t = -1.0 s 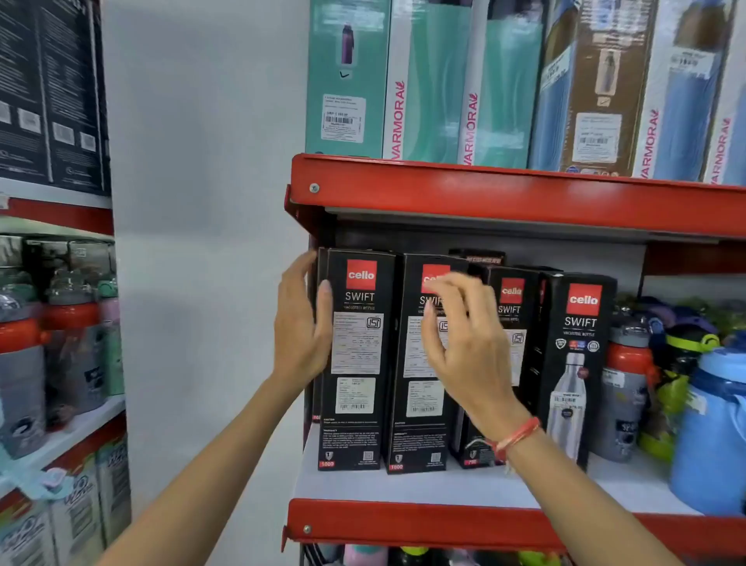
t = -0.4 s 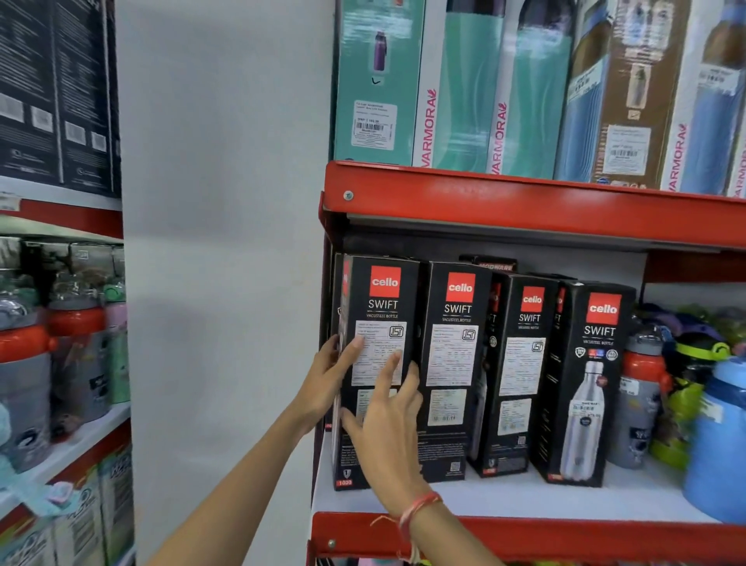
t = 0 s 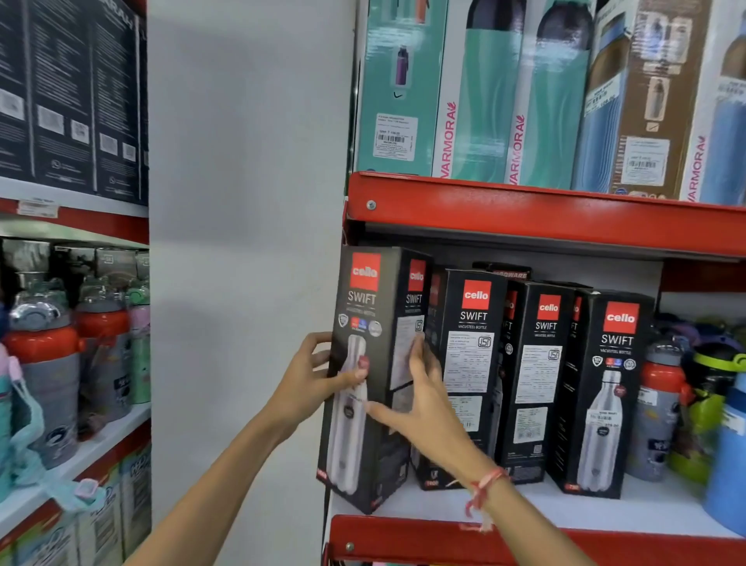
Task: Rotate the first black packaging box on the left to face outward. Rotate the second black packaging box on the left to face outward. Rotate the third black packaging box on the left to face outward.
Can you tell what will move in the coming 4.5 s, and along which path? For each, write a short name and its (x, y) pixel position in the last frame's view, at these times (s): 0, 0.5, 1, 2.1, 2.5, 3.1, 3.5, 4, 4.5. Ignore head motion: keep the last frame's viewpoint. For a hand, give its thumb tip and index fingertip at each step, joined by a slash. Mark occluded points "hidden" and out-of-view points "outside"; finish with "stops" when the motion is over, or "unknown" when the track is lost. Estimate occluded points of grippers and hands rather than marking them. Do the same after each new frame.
black Cello Swift bottle box: (536, 380) (536, 380) (536, 380) (536, 380) (536, 380) (551, 385) (562, 392) (536, 382) (539, 382)
left hand: (363, 377)/(343, 343) (366, 381)/(352, 334) (365, 380)/(352, 341) (459, 384)/(429, 343) (450, 386)/(423, 351) (492, 395)/(477, 363) (571, 423)/(523, 361) (520, 405)/(495, 351) (517, 403)/(495, 349)
right hand: (362, 401)/(421, 326) (391, 391)/(422, 318) (418, 379)/(489, 336) (476, 381)/(498, 305) (486, 376)/(503, 326) (519, 386)/(582, 342) (588, 400)/(608, 327) (551, 385)/(568, 330) (558, 385)/(579, 331)

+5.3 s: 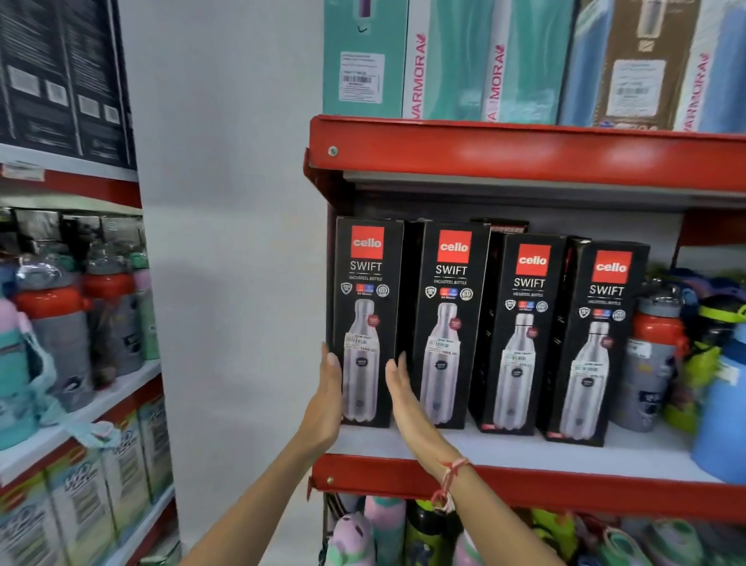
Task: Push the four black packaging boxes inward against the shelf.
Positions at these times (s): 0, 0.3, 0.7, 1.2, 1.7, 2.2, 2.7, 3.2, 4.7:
black Cello Swift bottle box: (365, 322) (366, 325) (371, 334) stops
black Cello Swift bottle box: (446, 324) (446, 324) (446, 324) (446, 324) (448, 324) (456, 336) stops
black Cello Swift bottle box: (522, 334) (522, 334) (522, 334) (522, 334) (522, 334) (522, 334) (522, 334) (527, 332) (532, 348)
left hand: (335, 353)/(328, 333) (316, 365)/(329, 343) (306, 399)/(329, 367) (392, 389)/(408, 368) (429, 365)/(416, 366) (394, 395)/(413, 403) (439, 410)/(432, 389) (535, 377)/(504, 377) (629, 386)/(568, 384)
right hand: (389, 359)/(400, 347) (388, 373)/(399, 356) (400, 412)/(406, 378) (462, 376)/(451, 370) (477, 369)/(477, 374) (532, 401)/(486, 407) (565, 397)/(516, 403) (548, 382)/(537, 383) (641, 385)/(612, 375)

